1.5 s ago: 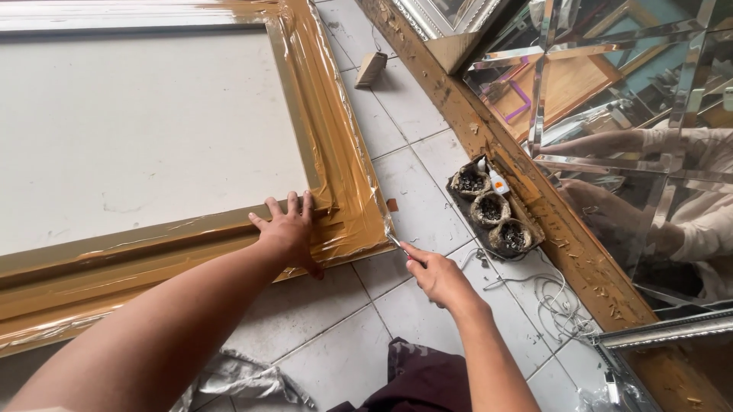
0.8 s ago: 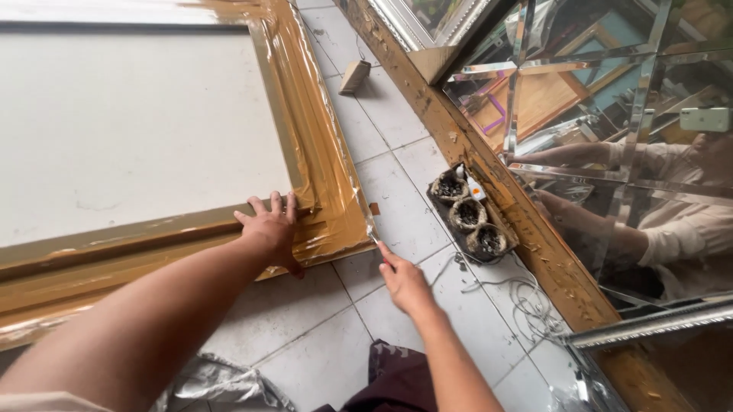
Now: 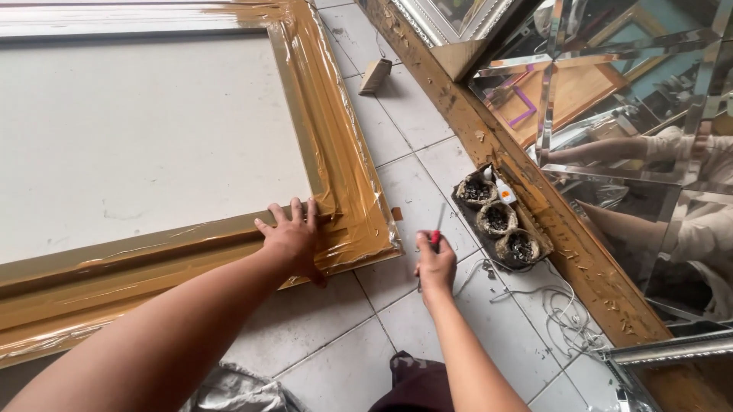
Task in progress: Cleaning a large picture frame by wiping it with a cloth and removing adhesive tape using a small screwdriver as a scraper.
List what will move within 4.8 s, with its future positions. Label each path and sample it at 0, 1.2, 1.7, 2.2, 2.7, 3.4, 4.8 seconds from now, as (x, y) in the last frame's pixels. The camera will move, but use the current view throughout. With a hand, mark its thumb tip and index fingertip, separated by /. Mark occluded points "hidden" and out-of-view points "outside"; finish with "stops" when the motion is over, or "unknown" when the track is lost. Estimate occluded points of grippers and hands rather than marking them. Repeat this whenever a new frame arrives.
small red and black screwdriver: (434, 241) (407, 237) (421, 233) (415, 237) (420, 266) (420, 267) (411, 269)
left hand: (323, 287)/(311, 201) (323, 289)/(310, 203) (322, 288)/(309, 202) (323, 287)/(310, 202) (347, 268)/(329, 203) (357, 271)/(388, 240) (346, 265)/(326, 204)
right hand: (420, 236)/(420, 237) (396, 238)/(401, 247) (403, 231)/(408, 231) (395, 233)/(400, 238) (413, 266)/(418, 260) (426, 277)/(419, 260) (408, 279)/(406, 257)

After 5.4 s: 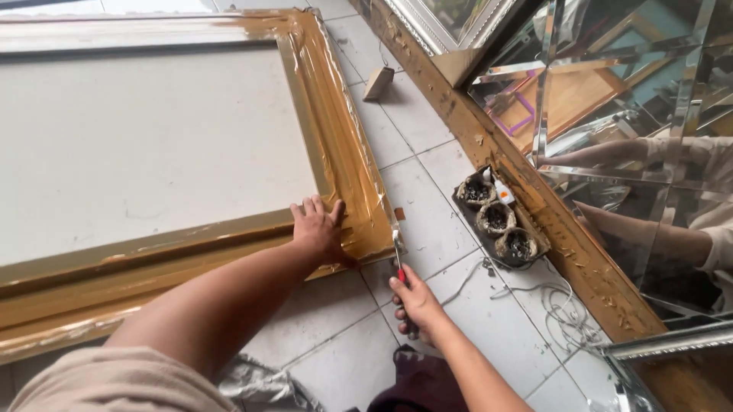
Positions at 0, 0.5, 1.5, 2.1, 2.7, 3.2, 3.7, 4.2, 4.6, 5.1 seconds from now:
small red and black screwdriver: (402, 278) (406, 281) (420, 285) (417, 253) (439, 246) (423, 255) (415, 249) (417, 288) (416, 278) (413, 275)
left hand: (363, 266)/(339, 202) (363, 270)/(338, 203) (390, 239)/(385, 243) (378, 222)/(385, 218) (252, 288)/(263, 252) (256, 304)/(267, 255) (252, 305)/(266, 255) (249, 306)/(263, 255) (247, 306)/(265, 256) (261, 292)/(265, 256)
right hand: (394, 277)/(400, 264) (405, 257)/(400, 274) (417, 273)/(418, 270) (397, 245)/(399, 245) (414, 244)/(425, 233) (419, 235)/(418, 242) (393, 251)/(401, 255) (406, 272)/(414, 270) (415, 270)/(411, 261) (413, 274)/(408, 263)

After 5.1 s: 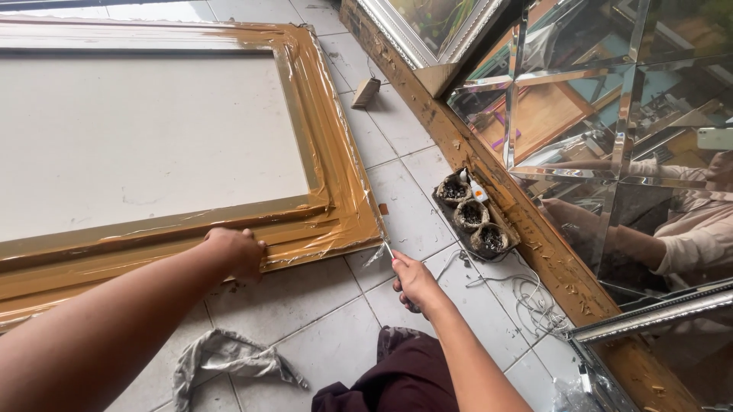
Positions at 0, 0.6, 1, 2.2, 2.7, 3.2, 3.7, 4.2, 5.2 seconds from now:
small red and black screwdriver: (397, 265) (383, 275) (386, 269) (380, 273) (375, 275) (381, 254) (416, 239) (398, 239) (413, 238)
left hand: (254, 278)/(258, 247) (239, 292)/(266, 215) (236, 291)/(265, 214) (264, 279)/(282, 199) (266, 280)/(283, 196) stops
right hand: (398, 263)/(394, 254) (385, 267)/(384, 260) (384, 259)/(382, 259) (377, 264)/(373, 258) (374, 261)/(369, 257) (382, 237)/(373, 248) (402, 235)/(404, 234) (380, 241)/(384, 239) (406, 230)/(397, 244)

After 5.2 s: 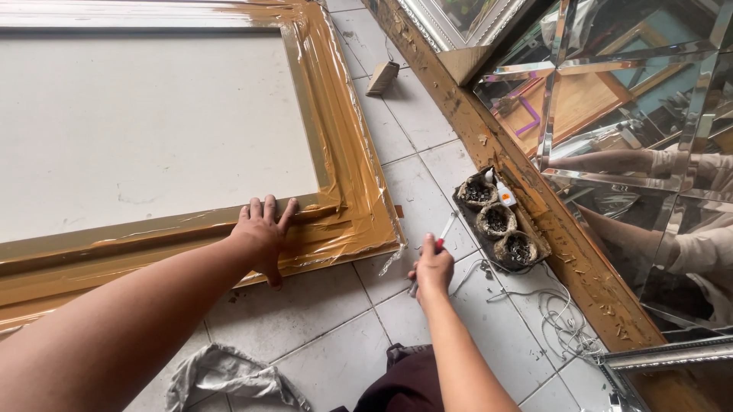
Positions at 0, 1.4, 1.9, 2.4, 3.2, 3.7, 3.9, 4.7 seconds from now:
small red and black screwdriver: (438, 246) (414, 269) (427, 268) (425, 266) (424, 267) (417, 282) (411, 286) (410, 225)
left hand: (277, 290)/(293, 196) (278, 294)/(294, 199) (280, 294)/(296, 199) (284, 293)/(299, 198) (279, 293)/(295, 200) (281, 292)/(296, 202) (281, 280)/(296, 205) (232, 309)/(242, 256)
right hand: (430, 237)/(420, 252) (412, 274)/(408, 257) (429, 274)/(422, 260) (427, 274)/(420, 258) (427, 269)/(415, 265) (418, 266)/(404, 283) (414, 260)/(403, 281) (404, 239)/(405, 233)

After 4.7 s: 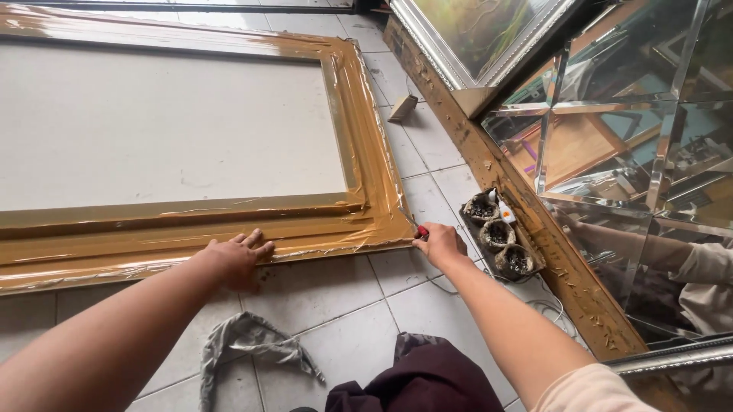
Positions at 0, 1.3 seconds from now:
small red and black screwdriver: (423, 232) (410, 274)
left hand: (261, 291)/(271, 246) (293, 271)/(310, 199)
right hand: (416, 244)/(417, 239) (407, 280)/(406, 262)

